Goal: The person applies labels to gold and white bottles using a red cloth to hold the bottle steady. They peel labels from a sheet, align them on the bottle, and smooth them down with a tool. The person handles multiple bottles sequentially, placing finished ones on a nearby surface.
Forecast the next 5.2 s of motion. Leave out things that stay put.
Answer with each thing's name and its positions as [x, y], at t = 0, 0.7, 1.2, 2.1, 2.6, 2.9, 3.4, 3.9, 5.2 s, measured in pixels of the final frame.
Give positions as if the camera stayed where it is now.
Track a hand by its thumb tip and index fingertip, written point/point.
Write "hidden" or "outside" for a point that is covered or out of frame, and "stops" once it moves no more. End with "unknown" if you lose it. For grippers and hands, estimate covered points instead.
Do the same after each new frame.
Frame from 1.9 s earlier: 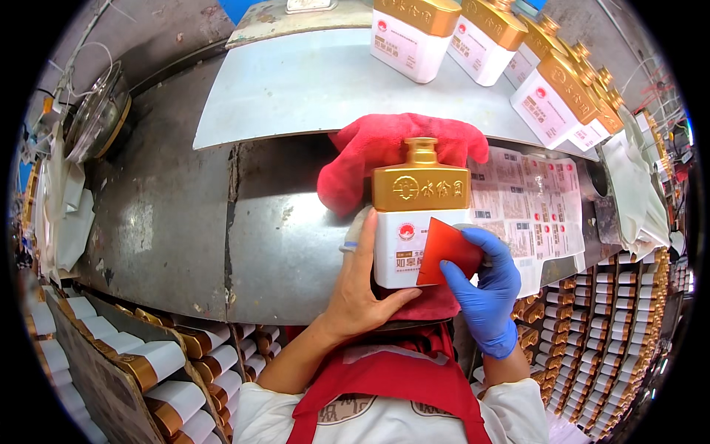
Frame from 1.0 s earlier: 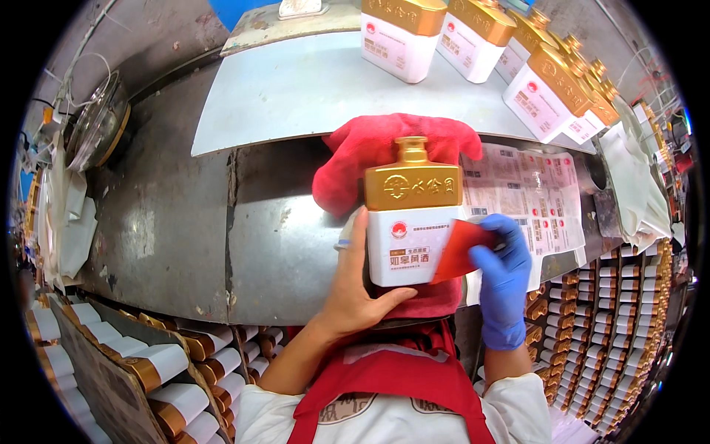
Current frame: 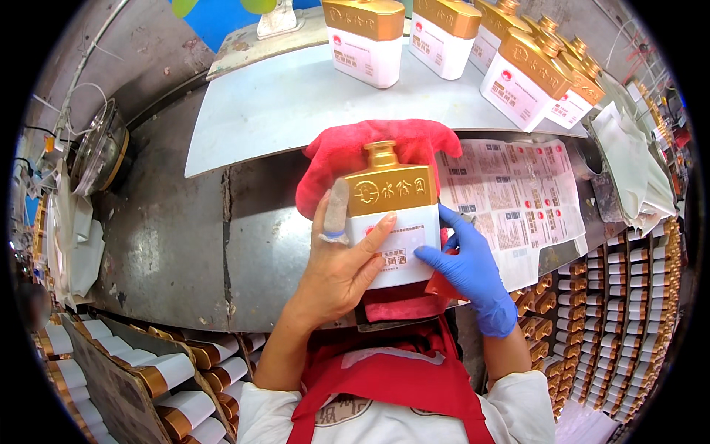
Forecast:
red scraper card: [443, 283] [437, 285] [452, 277] [448, 277] [479, 233] [403, 253] [469, 224] [377, 305] [426, 286]
left hand: [378, 258]/[392, 221] [377, 257]/[391, 218] [366, 255]/[381, 213] [370, 258]/[381, 218] [356, 249]/[339, 193] [362, 246]/[336, 193] [362, 247]/[341, 196] [333, 253]/[319, 205] [367, 321]/[366, 309]
right hand: [414, 253]/[435, 211] [410, 256]/[435, 207] [425, 246]/[440, 202] [422, 251]/[437, 205] [494, 215]/[478, 205] [414, 261]/[427, 221] [460, 230]/[478, 205] [404, 315]/[392, 312] [442, 303]/[434, 297]

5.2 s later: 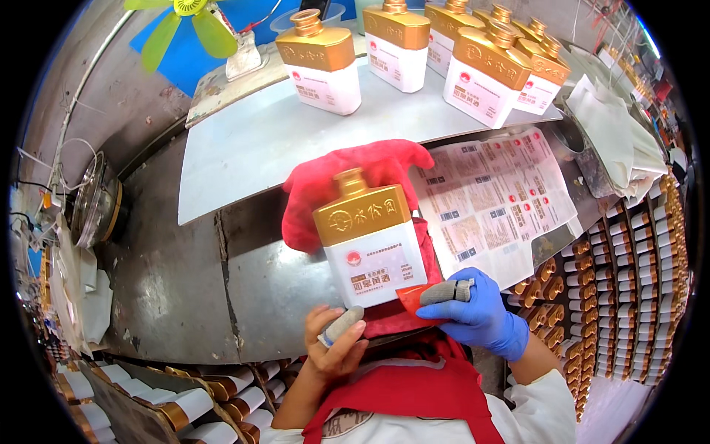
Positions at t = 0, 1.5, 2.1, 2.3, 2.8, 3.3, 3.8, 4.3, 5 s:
red scraper card: [414, 297] [549, 276] [558, 252] [568, 239] [572, 237] [558, 234] [463, 282] [425, 237] [420, 228]
small clear label strip: hidden hidden hidden hidden [559, 206] [521, 217] [384, 248] [359, 197] [355, 191]
left hand: [365, 338]/[361, 327] [304, 305]/[290, 283] [295, 282]/[296, 263] [299, 279]/[299, 261] [298, 277]/[301, 263] [293, 261]/[290, 242] [365, 259]/[369, 245] [344, 204]/[339, 204] [339, 197]/[335, 197]
right hand: [433, 312]/[421, 308] [552, 241]/[547, 243] [552, 221]/[569, 221] [563, 211]/[576, 212] [567, 209]/[568, 210] [542, 194]/[542, 193] [397, 246]/[398, 241] [377, 191]/[383, 190] [372, 186]/[379, 189]

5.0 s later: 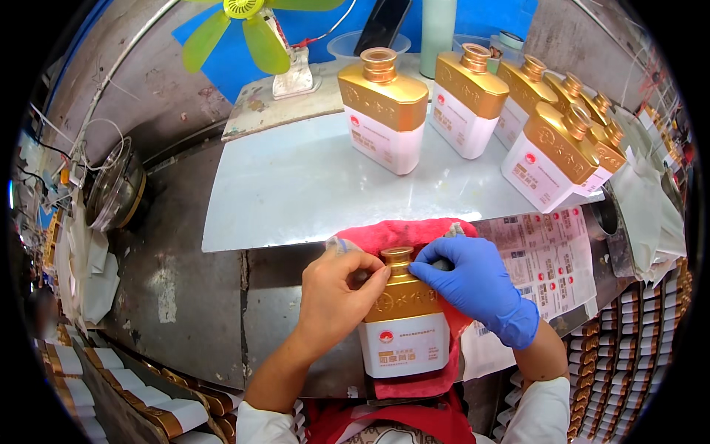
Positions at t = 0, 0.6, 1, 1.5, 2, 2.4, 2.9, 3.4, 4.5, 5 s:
red scraper card: [456, 315] [456, 315] [456, 316] [455, 316] [461, 315] [453, 332] [442, 356] hidden hidden hidden
left hand: [382, 270]/[377, 267] [378, 270]/[372, 264] [384, 273]/[385, 245] [385, 274]/[388, 250] [386, 273]/[390, 253] [386, 274]/[392, 252] [390, 274]/[393, 252] [354, 289]/[348, 249] [407, 385]/[397, 340] [401, 386]/[393, 344]
right hand: [418, 266]/[423, 266] [417, 267]/[423, 266] [416, 267]/[422, 267] [418, 267]/[422, 268] [426, 262]/[427, 261] [422, 314]/[398, 275] [426, 291]/[416, 242] [451, 304]/[408, 266] [390, 303]/[356, 261] [424, 301]/[425, 241]

